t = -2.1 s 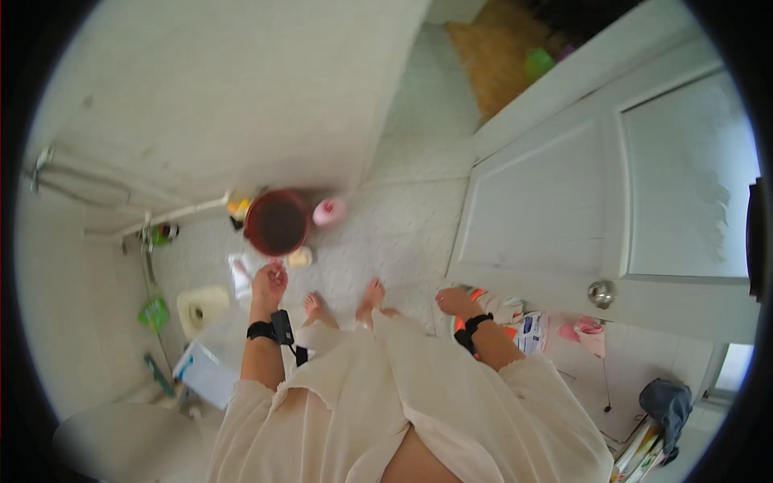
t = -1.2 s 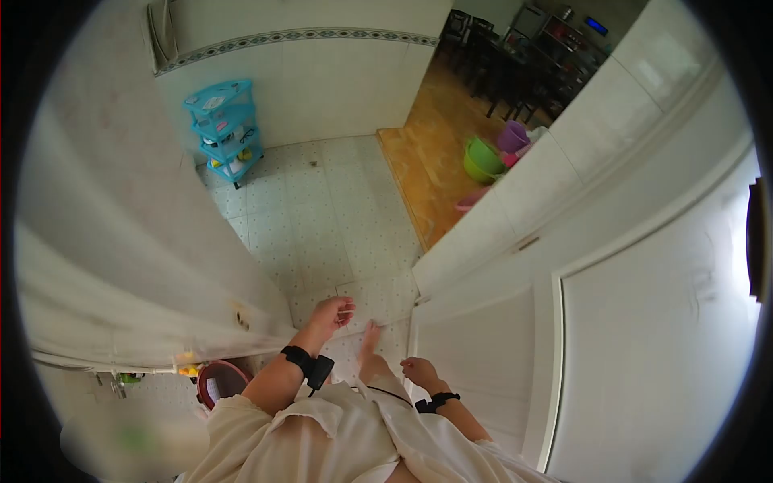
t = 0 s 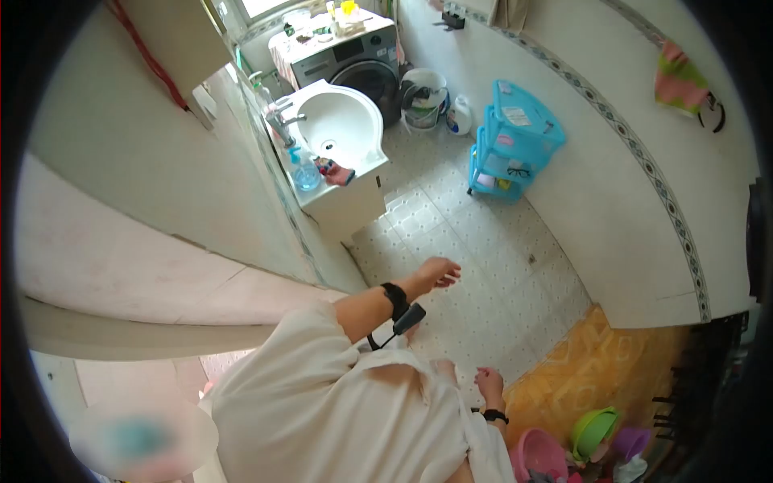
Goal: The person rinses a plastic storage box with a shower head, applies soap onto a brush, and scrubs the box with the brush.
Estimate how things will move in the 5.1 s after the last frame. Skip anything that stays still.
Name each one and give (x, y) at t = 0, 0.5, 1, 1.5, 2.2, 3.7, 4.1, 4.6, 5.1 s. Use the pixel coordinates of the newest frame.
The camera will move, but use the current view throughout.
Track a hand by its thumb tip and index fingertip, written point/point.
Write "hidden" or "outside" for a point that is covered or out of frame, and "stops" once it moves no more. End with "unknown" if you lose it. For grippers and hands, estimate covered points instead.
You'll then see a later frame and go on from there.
left hand: (455, 266)/(459, 270) (476, 224)/(481, 226) (423, 180)/(424, 178) (424, 144)/(427, 144) (519, 169)/(520, 170) (666, 301)/(664, 302) (669, 318)/(667, 319) (693, 343)/(690, 344) (711, 340)/(710, 341)
right hand: (480, 373)/(478, 371) (537, 331)/(534, 333) (535, 271)/(530, 273) (524, 221)/(519, 223) (583, 284)/(579, 284) (555, 405)/(551, 405) (585, 412)/(579, 411) (626, 415)/(623, 413) (667, 407)/(665, 406)

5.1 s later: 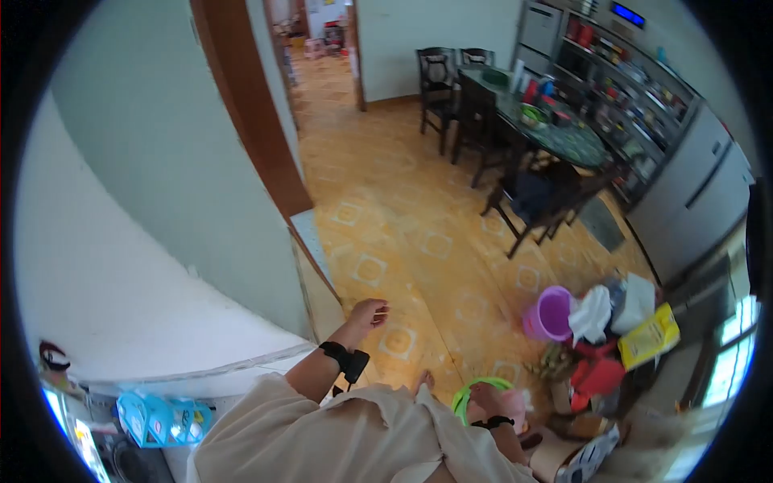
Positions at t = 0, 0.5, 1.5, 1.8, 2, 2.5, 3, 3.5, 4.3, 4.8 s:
left hand: (383, 301)/(386, 303) (351, 237)/(352, 241) (311, 174)/(313, 174) (310, 182)/(312, 183) (307, 187)/(310, 190) (321, 243)/(322, 245) (401, 339)/(396, 340) (421, 432)/(417, 431) outside outside
right hand: (472, 391)/(471, 390) (430, 276)/(429, 279) (332, 156)/(330, 161) (323, 163)/(322, 168) (316, 174)/(315, 179) (327, 220)/(329, 227) (376, 303)/(379, 307) (397, 437)/(400, 442) outside outside

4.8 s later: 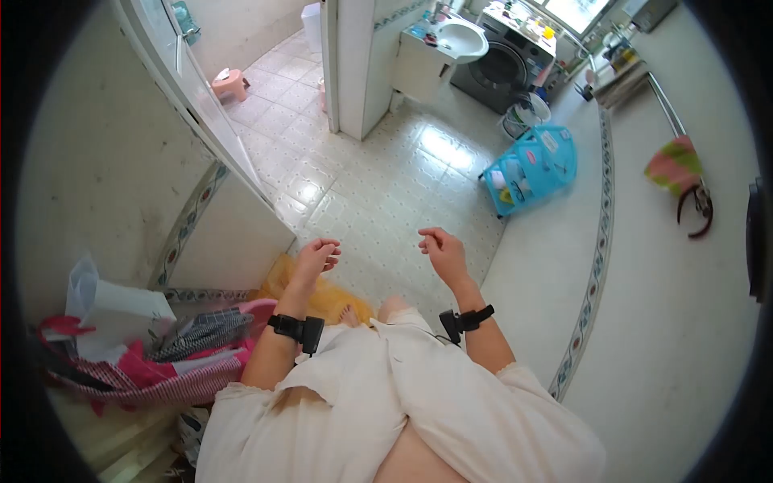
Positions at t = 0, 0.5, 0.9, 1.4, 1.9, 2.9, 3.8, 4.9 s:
left hand: (334, 247)/(339, 246) (303, 136)/(307, 136) (277, 103)/(281, 104) (261, 58)/(264, 59) (242, 37)/(245, 39) (248, 11)/(251, 13) outside (335, 1)/(335, 3)
right hand: (430, 238)/(422, 236) (382, 92)/(376, 93) (309, 16)/(303, 18) outside outside outside (307, 8)/(309, 10) (345, 18)/(345, 21)

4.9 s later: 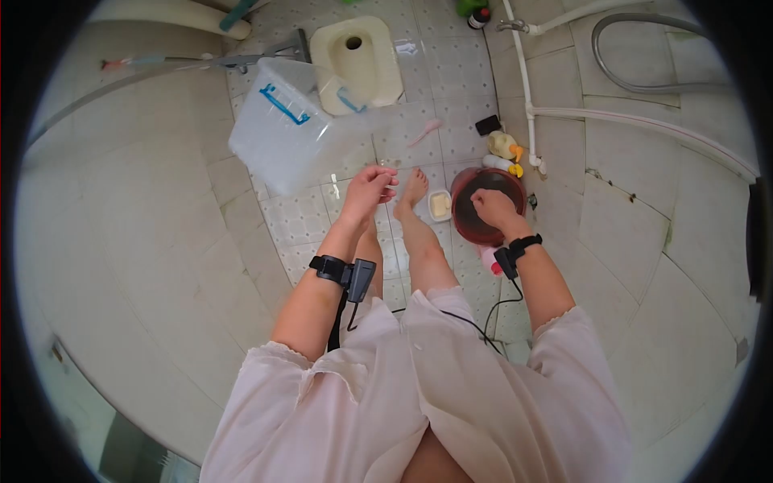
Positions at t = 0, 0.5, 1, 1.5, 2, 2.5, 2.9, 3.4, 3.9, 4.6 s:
pink scrub brush: (424, 132) (424, 132) (425, 139) (445, 150) (453, 161) (455, 161) (463, 165) (465, 164) (447, 159) (369, 140)
pale yellow soap bottle with orange pump: (504, 146) (504, 146) (504, 146) (504, 146) (498, 142) (471, 141) stops
left hand: (388, 175)/(394, 174) (409, 136)/(414, 135) (415, 131)/(419, 131) (444, 144)/(445, 145) (447, 156)/(451, 153) (448, 157)/(452, 154) (459, 161)/(462, 159) (462, 161)/(464, 159) (437, 158)/(439, 154) (347, 142)/(330, 115)
right hand: (477, 201)/(475, 200) (430, 146)/(430, 146) (430, 123)/(438, 120) (477, 143)/(485, 138) (499, 141)/(506, 145) (482, 141)/(481, 146) (485, 143)/(483, 148) (484, 144)/(484, 149) (463, 150)/(457, 155) (354, 145)/(352, 143)

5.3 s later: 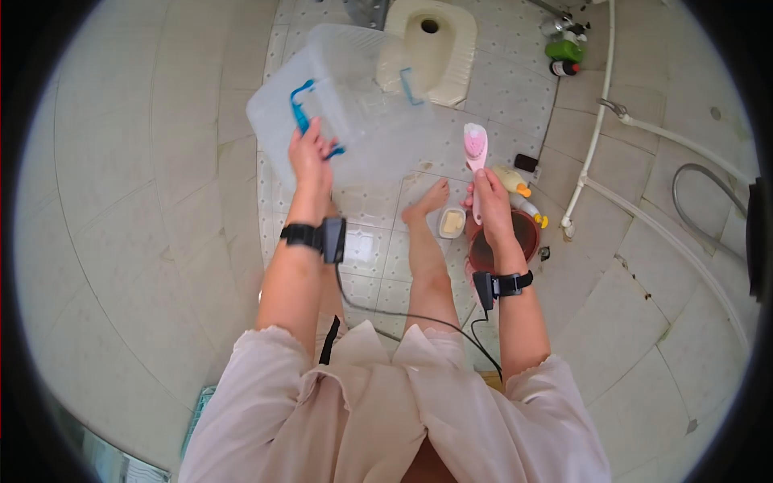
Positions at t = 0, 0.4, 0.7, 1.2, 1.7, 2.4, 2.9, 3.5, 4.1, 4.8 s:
clear plastic storage box with blue handles: (338, 106) (341, 134) (383, 127) (393, 130) (388, 135) (316, 163) (317, 151) (400, 136) (408, 136) (405, 127)
pink scrub brush: (476, 157) (370, 144) (362, 125) (371, 106) (380, 98) (460, 127) (482, 138) (410, 101) (346, 125) (383, 102)
left hand: (314, 120)/(316, 118) (264, 185)/(265, 180) (304, 190)/(308, 190) (318, 177)/(301, 172) (314, 172)/(306, 167) (388, 129)/(385, 133) (352, 125)/(350, 129) (320, 166)/(320, 167) (326, 165)/(317, 164) (320, 148)/(318, 151)
right hand: (479, 171)/(467, 169) (382, 157)/(379, 164) (369, 132)/(371, 139) (374, 108)/(374, 113) (387, 105)/(385, 110) (469, 144)/(461, 142) (487, 156)/(479, 153) (417, 107)/(415, 105) (364, 125)/(362, 112) (385, 116)/(381, 103)

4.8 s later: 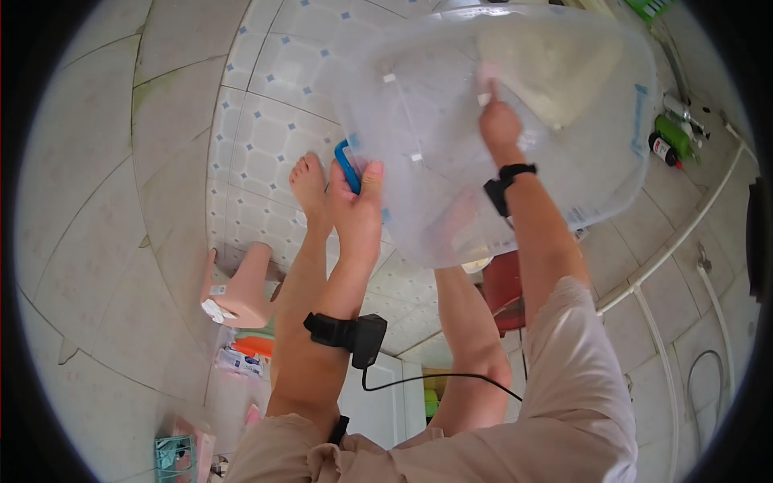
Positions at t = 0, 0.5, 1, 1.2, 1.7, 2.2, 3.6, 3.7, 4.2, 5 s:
clear plastic storage box with blue handles: (493, 133) (495, 138) (495, 153) (504, 157) (518, 171) (537, 199) (552, 173) (546, 170) (511, 155) (502, 175)
pink scrub brush: (488, 85) (418, 119) (560, 140) (559, 157) (552, 210) (593, 267) (596, 85) (625, 100) (470, 198) (382, 177)
left hand: (382, 161)/(369, 159) (377, 169)/(366, 164) (381, 168)/(371, 166) (392, 170)/(384, 176) (401, 173)/(393, 182) (429, 170)/(417, 176) (440, 170)/(429, 158) (434, 171)/(425, 163) (353, 146)/(395, 151) (340, 152)/(386, 155)
right hand: (480, 108)/(480, 83) (449, 143)/(436, 119) (558, 152)/(558, 151) (524, 168)/(525, 171) (541, 233)/(537, 208) (569, 297)/(580, 268) (593, 138)/(608, 101) (589, 139)/(604, 104) (474, 235)/(461, 202) (422, 227)/(397, 173)

